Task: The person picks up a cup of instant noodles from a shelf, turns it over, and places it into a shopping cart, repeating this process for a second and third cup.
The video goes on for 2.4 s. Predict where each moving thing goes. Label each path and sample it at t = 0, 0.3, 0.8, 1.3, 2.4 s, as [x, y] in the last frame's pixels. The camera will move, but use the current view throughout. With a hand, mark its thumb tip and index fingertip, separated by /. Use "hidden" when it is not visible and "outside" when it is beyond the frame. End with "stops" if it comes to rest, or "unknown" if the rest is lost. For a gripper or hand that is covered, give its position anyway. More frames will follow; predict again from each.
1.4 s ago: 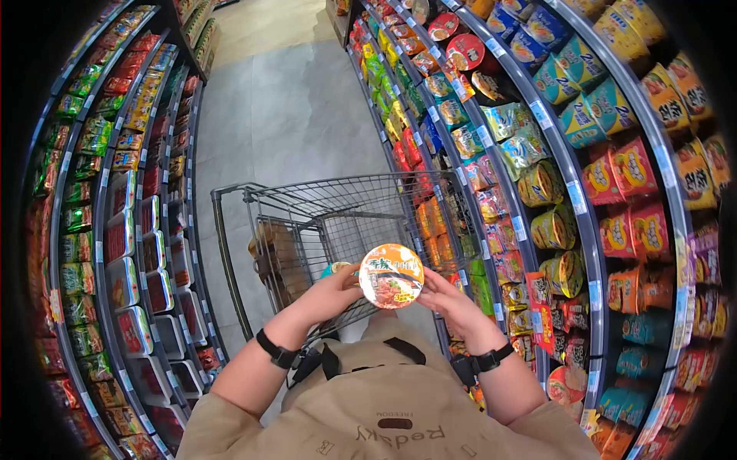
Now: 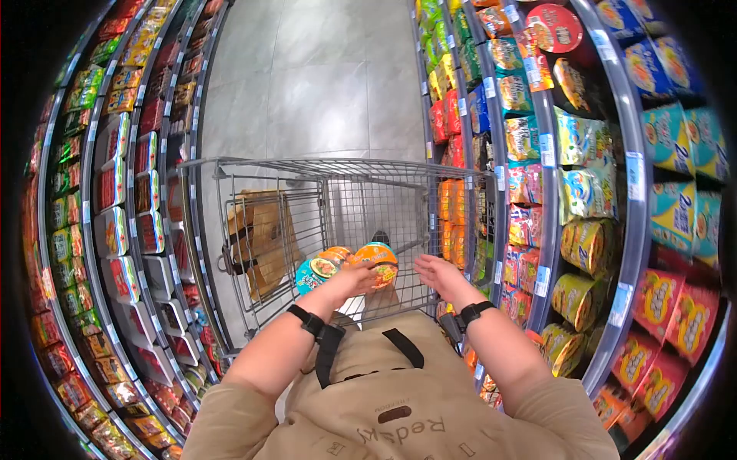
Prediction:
left hand: [372, 272]/[375, 269] [309, 276]/[324, 260] [264, 304]/[276, 296] [308, 328]/[318, 319] [530, 414]/[543, 405]
right hand: [424, 262]/[420, 256] [448, 294]/[442, 279] [430, 399]/[430, 384] [441, 425]/[440, 412] outside

